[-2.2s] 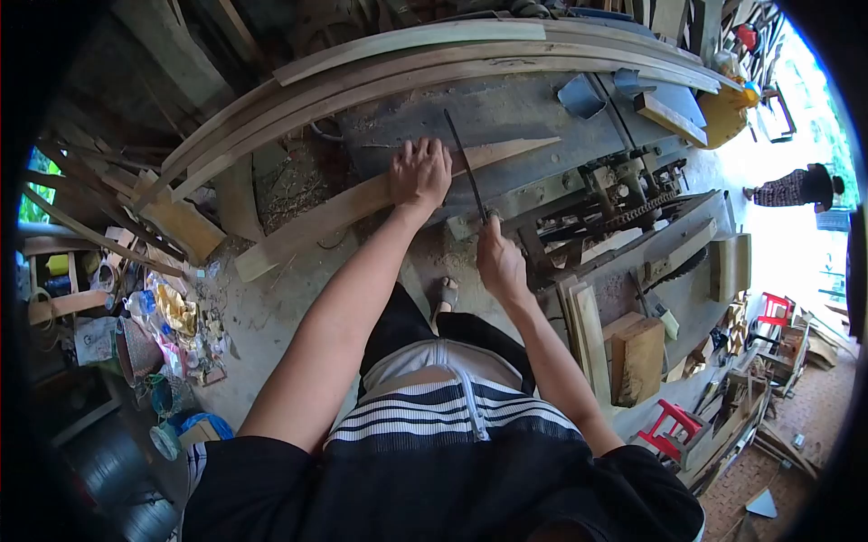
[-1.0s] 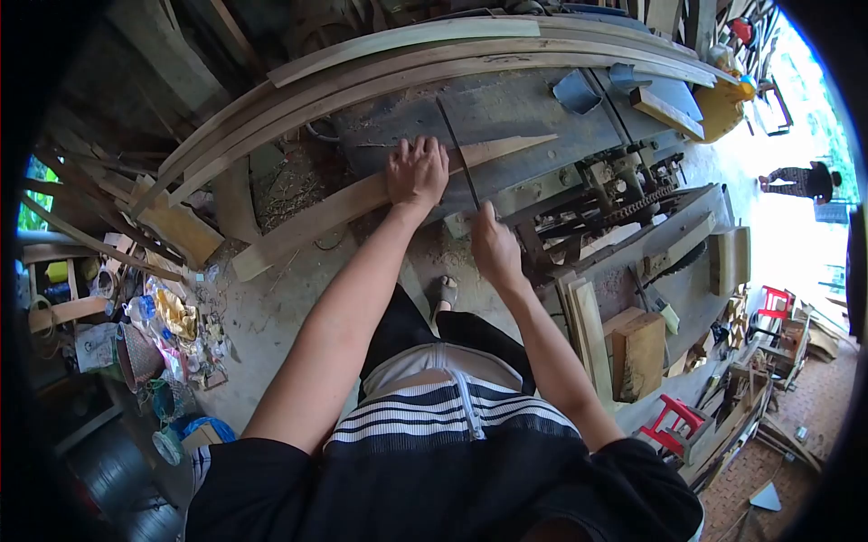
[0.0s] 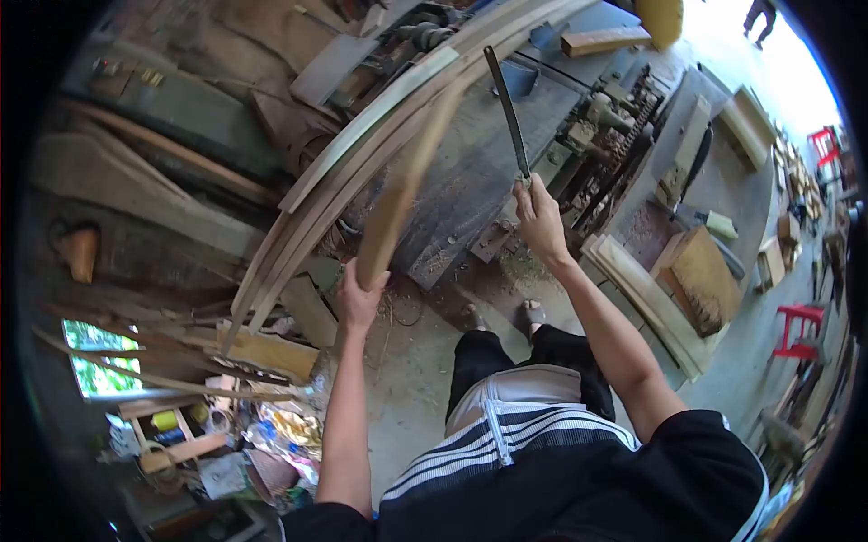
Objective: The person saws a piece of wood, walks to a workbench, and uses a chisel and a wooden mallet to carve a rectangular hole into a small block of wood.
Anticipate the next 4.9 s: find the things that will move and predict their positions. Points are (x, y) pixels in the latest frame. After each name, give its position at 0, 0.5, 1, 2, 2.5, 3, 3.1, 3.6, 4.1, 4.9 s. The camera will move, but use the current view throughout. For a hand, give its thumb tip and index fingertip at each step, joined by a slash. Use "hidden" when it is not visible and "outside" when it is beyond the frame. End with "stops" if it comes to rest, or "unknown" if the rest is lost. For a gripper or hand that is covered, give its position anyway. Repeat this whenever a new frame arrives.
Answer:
thin hand saw: (511, 122) (534, 180) (468, 162) hidden hidden hidden hidden hidden hidden hidden
tapered wooden plank: (410, 176) (400, 168) (454, 122) hidden hidden hidden hidden hidden hidden hidden
left hand: (394, 276)/(368, 256) (371, 264)/(346, 247) (411, 198)/(391, 169) (544, 393)/(568, 383) (568, 401)/(574, 388) (734, 432)/(733, 424) (747, 446)/(748, 441) (751, 385)/(747, 382) (784, 365)/(780, 363) (822, 355)/(820, 358)
right hand: (517, 184)/(521, 194) (536, 236)/(524, 248) (447, 214)/(468, 195) (554, 471)/(560, 464) (593, 510)/(590, 505) (620, 512)/(615, 508) (630, 510)/(625, 506) (720, 487)/(715, 488) (792, 431)/(790, 429) unknown

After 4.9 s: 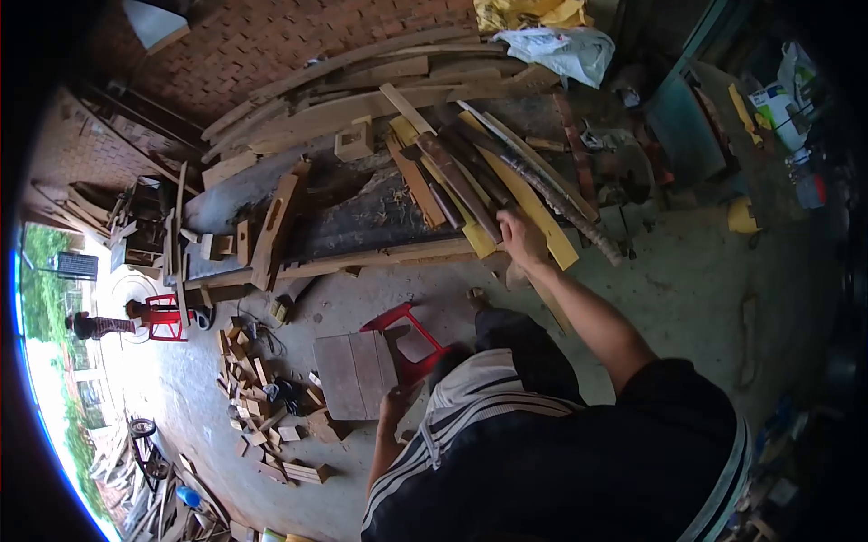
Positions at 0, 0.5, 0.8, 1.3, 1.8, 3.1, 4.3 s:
chisel with light wooden handle: (545, 144) (545, 144) (545, 144) (545, 144) (539, 142) (220, 204) (231, 232)
chisel with dark handle: (477, 168) (477, 168) (477, 168) (480, 171) (496, 192) stops
left hand: (406, 396)/(408, 386) (379, 342)/(381, 334) (325, 277)/(330, 271) (320, 263)/(324, 260) (334, 271)/(336, 265) (220, 189)/(223, 195) (224, 210)/(225, 217)
right hand: (502, 223)/(502, 215) (497, 202)/(504, 188) (495, 199)/(505, 188) (507, 194)/(515, 188) (550, 145)/(550, 136) (303, 178)/(299, 159) (267, 225)/(257, 216)

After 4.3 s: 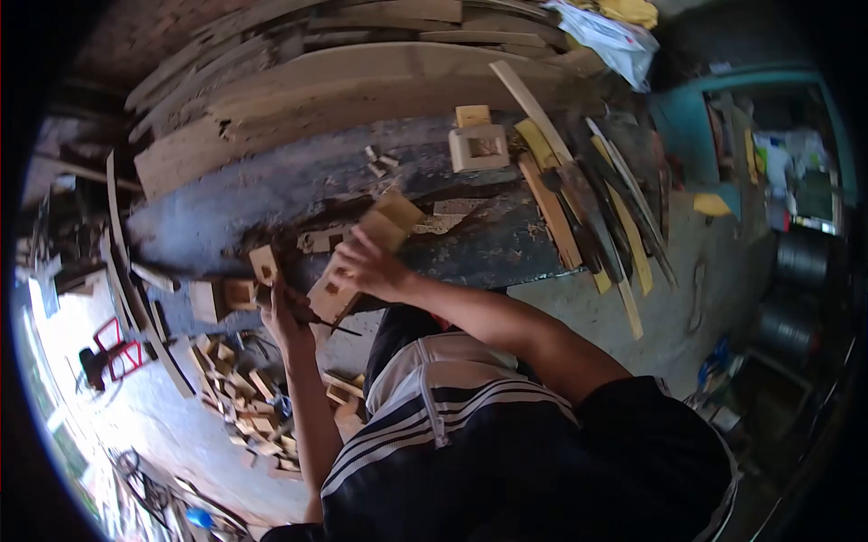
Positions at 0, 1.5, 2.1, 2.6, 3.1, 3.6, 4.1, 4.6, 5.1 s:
chisel with light wooden handle: (304, 313) (526, 229) (526, 241) (501, 256) (509, 259) (484, 278) (459, 265) (475, 264) (514, 285)
brown wooden club mallet: (598, 224) (598, 224) (598, 224) (598, 224) (588, 206) (602, 212) (596, 315) (581, 330) (572, 316)
long wooden beam with mortise slot: (362, 257) (328, 269) stops
left hand: (275, 277)/(278, 287) (551, 216)/(544, 215) (553, 234)/(540, 227) (528, 246)/(522, 243) (541, 264)/(532, 266) (507, 284)/(500, 279) (464, 264)/(450, 252) (498, 270)/(464, 259) (540, 298)/(530, 292)
right hand: (352, 279)/(332, 268) (532, 260)/(539, 227) (532, 246)/(533, 230) (535, 248)/(538, 236) (611, 253)/(621, 243) (624, 265)/(639, 251) (586, 346)/(585, 317) (574, 359)/(569, 336) (561, 356)/(580, 328)

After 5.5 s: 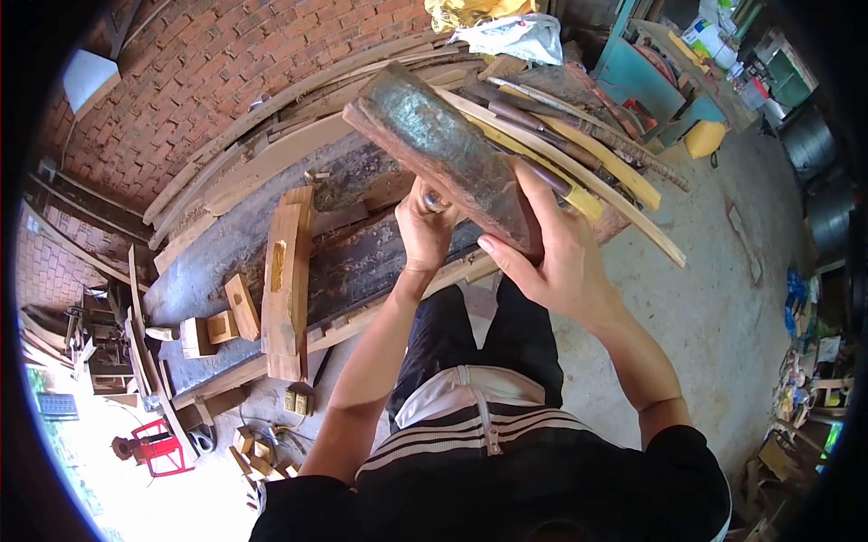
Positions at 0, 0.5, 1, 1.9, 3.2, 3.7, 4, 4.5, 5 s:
chisel with light wooden handle: (434, 201) (399, 191) (395, 161) hidden (440, 154) (533, 226) (530, 213) (498, 198) (375, 188)
brown wooden club mallet: (461, 169) (488, 199) (536, 232) (447, 174) (553, 239) (579, 240) (663, 215) (543, 223) (572, 236)
left hand: (461, 200)/(451, 185) (429, 180)/(421, 184) (423, 148)/(416, 156) (433, 165)/(422, 161) (451, 136)/(450, 139) (551, 229)/(544, 212) (541, 218)/(535, 204) (518, 201)/(508, 196) (355, 148)/(355, 163)
right hand: (484, 245)/(501, 163) (482, 232)/(500, 166) (528, 249)/(546, 216) (460, 208)/(471, 136) (545, 261)/(566, 225) (568, 255)/(586, 223) (628, 244)/(657, 211) (537, 266)/(563, 216) (556, 270)/(582, 231)

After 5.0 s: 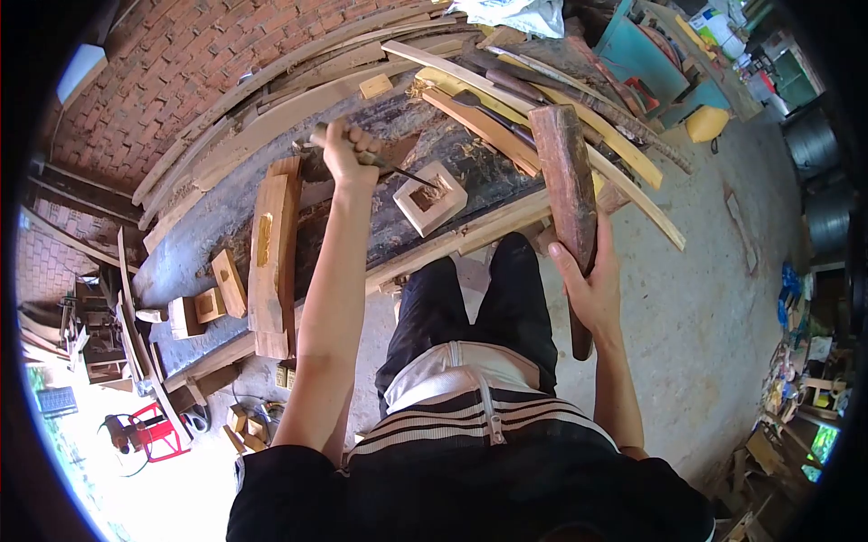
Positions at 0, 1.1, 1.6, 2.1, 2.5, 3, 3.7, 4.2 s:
chisel with light wooden handle: (364, 156) (370, 148) (456, 157) (467, 173) (463, 183) (429, 139) (546, 88) (553, 60)
brown wooden club mallet: (574, 210) (578, 225) (646, 170) (681, 205) (696, 211) (672, 223) (663, 235) (651, 231)
left hand: (343, 114)/(343, 130) (347, 132)/(356, 135) (417, 134)/(430, 142) (447, 153)/(463, 142) (440, 160)/(473, 157) (430, 120)/(438, 128) (560, 66)/(563, 80) (562, 50)/(558, 54)
right hand: (556, 246)/(584, 206) (562, 251)/(587, 217) (581, 190)/(600, 168) (605, 219)/(637, 180) (620, 225)/(645, 166) (638, 226)/(654, 204) (641, 237)/(651, 228) (632, 235)/(643, 230)

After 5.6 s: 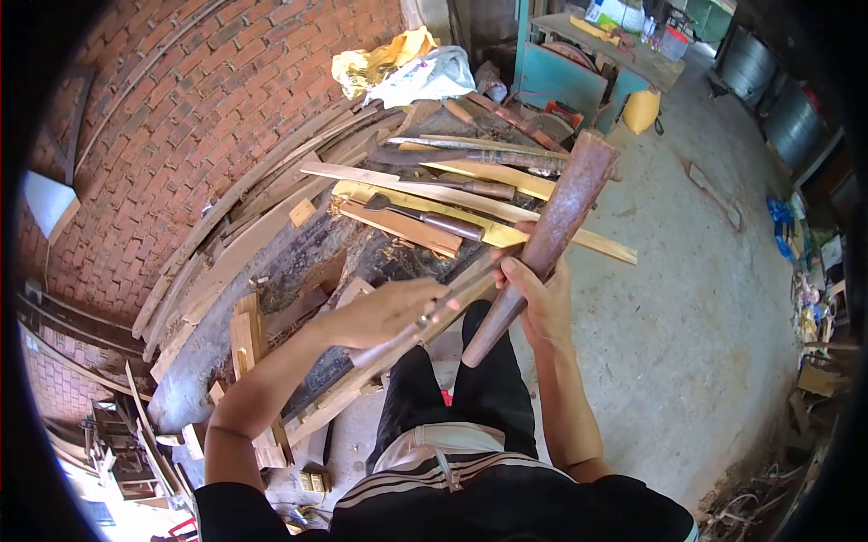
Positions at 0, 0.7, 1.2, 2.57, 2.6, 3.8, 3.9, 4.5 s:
chisel with dark handle: (431, 317) (284, 345) (271, 303) (275, 317) (274, 316) (296, 321) (299, 322) (319, 333)
brown wooden club mallet: (549, 237) (482, 298) (485, 316) (451, 326) (449, 327) (439, 299) (446, 304) (469, 309)
left hand: (438, 306)/(454, 294) (235, 325)/(254, 332) (255, 266)/(266, 285) (222, 296)/(235, 306) (222, 294)/(235, 305) (232, 302)/(242, 309) (232, 301)/(242, 309) (259, 298)/(270, 320)
right hand: (507, 260)/(518, 227) (459, 296)/(470, 275) (467, 335)/(487, 303) (440, 347)/(456, 316) (439, 346)/(455, 315) (395, 342)/(407, 289) (399, 344)/(412, 287) (412, 380)/(404, 294)

